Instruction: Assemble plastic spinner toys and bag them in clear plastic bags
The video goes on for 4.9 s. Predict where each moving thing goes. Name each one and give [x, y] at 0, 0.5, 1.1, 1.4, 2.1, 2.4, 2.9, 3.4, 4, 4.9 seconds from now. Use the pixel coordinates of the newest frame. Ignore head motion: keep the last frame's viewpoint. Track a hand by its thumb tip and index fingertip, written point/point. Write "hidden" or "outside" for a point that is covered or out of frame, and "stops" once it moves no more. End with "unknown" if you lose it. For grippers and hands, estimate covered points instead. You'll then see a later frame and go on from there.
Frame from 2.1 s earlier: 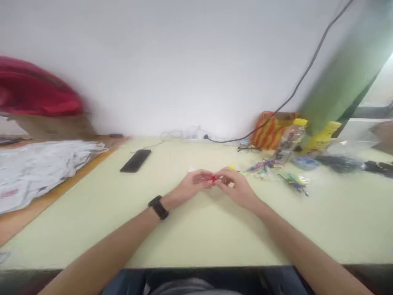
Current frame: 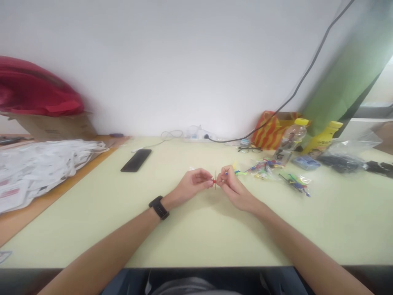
red plastic spinner arrow: [214, 181] [215, 181] [215, 184] [218, 188] [221, 194] [220, 193] [220, 193] [221, 194] [223, 183] [225, 179]
white plastic spinner arrow: [192, 168] [192, 168] [192, 168] [192, 168] [197, 171] [198, 175] [199, 177] [199, 176] [199, 174] [215, 182]
left hand: [214, 184]/[213, 181] [214, 184]/[213, 181] [215, 186]/[214, 182] [217, 191]/[217, 183] [196, 175]/[201, 172] [197, 175]/[199, 178] [198, 176]/[200, 179] [199, 175]/[200, 178] [199, 174]/[201, 176] [212, 181]/[215, 182]
right hand: [221, 183]/[222, 180] [221, 183]/[221, 180] [216, 185]/[216, 177] [218, 188]/[215, 178] [226, 189]/[220, 186] [226, 192]/[221, 191] [226, 193]/[223, 192] [227, 194]/[223, 193] [227, 186]/[223, 186] [231, 178]/[227, 178]

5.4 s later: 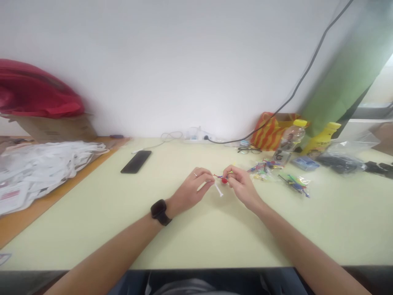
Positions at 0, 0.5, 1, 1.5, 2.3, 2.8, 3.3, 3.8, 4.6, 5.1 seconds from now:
red plastic spinner arrow: [224, 180] [224, 180] [221, 193] [224, 185] [222, 180] [223, 181] [221, 178] stops
white plastic spinner arrow: [215, 184] [216, 184] [214, 179] [203, 175] [210, 180] stops
left hand: [212, 183]/[215, 184] [212, 184]/[216, 185] [210, 182]/[214, 181] [211, 178]/[204, 176] [215, 183]/[216, 179] [213, 184]/[211, 182] [209, 180]/[210, 174] [209, 180]/[208, 177] stops
right hand: [228, 182]/[225, 180] [228, 182]/[225, 181] [213, 184]/[217, 196] [222, 171]/[217, 179] [218, 183]/[215, 177] [218, 181]/[215, 182] [223, 176]/[221, 162] [220, 177]/[222, 187] [226, 171]/[216, 176] [216, 179]/[219, 184]

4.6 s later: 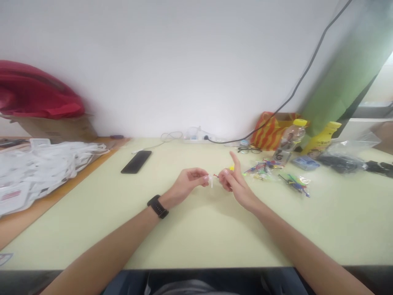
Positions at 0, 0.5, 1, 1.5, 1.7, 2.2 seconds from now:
white plastic spinner arrow: [211, 178] [212, 179] [208, 176] [199, 166] stops
yellow plastic spinner arrow: [232, 169] [232, 169] [232, 169] [232, 169] [228, 165] [210, 172]
blue plastic spinner arrow: [227, 175] [227, 175] [227, 175] [227, 175] [227, 174] [212, 183]
green plastic spinner arrow: [235, 173] [235, 173] [235, 173] [235, 173] [230, 173] [217, 174]
left hand: [209, 178]/[209, 178] [210, 179]/[210, 178] [207, 175]/[208, 172] [198, 165]/[201, 166] [199, 165]/[201, 166] [203, 168]/[202, 168]
right hand: [225, 171]/[216, 176] [216, 179]/[219, 183] [222, 171]/[222, 175] [240, 160]/[237, 158] [225, 173]/[225, 166] [216, 184]/[212, 170]

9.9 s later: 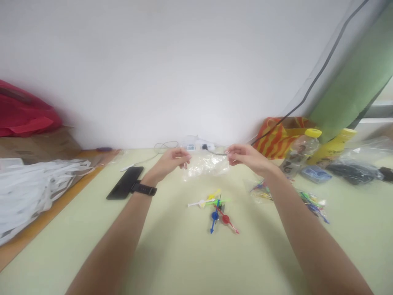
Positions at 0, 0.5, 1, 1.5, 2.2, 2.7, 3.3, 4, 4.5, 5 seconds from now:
clear plastic bag: [206, 165] [206, 160] [209, 158] [211, 167] [202, 161] [209, 165] [213, 157] [210, 151] [207, 150] [204, 154]
left hand: [192, 158]/[190, 160] [188, 156]/[186, 159] [189, 147]/[191, 147] [203, 163]/[199, 164] [188, 141]/[188, 137] [192, 155]/[190, 158] [195, 164]/[195, 167] [192, 159]/[191, 164] [213, 171]/[195, 132] [206, 170]/[197, 141]
right hand: [227, 157]/[225, 155] [226, 169]/[229, 171] [228, 154]/[229, 159] [222, 156]/[222, 161] [225, 163]/[226, 166] [229, 162]/[232, 164] [236, 150]/[236, 154] [230, 158]/[228, 163] [221, 157]/[224, 164] [218, 159]/[224, 166]

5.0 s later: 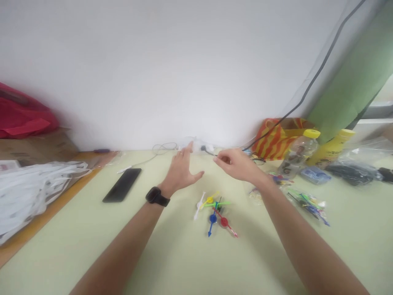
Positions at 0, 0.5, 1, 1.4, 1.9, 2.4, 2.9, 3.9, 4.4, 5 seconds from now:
white plastic spinner arrow: [200, 205] [200, 205] [200, 205] [200, 205] [200, 199] [217, 159] [203, 170] [190, 169] [190, 171] [196, 172]
yellow plastic spinner arrow: [209, 199] [209, 199] [209, 199] [209, 199] [209, 199] [209, 199] [209, 199] [202, 186] [221, 154] [204, 172]
clear plastic bag: [201, 156] [194, 164] [192, 170] [191, 169] [190, 170] [192, 172] [196, 174] [186, 174] [187, 174] [193, 175]
left hand: [203, 173]/[194, 143] [196, 171]/[189, 153] [194, 179]/[192, 159] [190, 177]/[190, 160] [189, 176]/[189, 162] [193, 180]/[196, 165] [201, 177]/[206, 164] [191, 173]/[197, 162] [192, 175]/[199, 164] [199, 176]/[205, 163]
right hand: [215, 161]/[221, 168] [218, 179]/[212, 181] [211, 184]/[211, 188] [212, 187]/[206, 190] [207, 196]/[205, 197] [226, 157]/[225, 159] [216, 165]/[213, 163] [210, 191]/[209, 193] [228, 154]/[225, 154] [216, 165]/[213, 166]

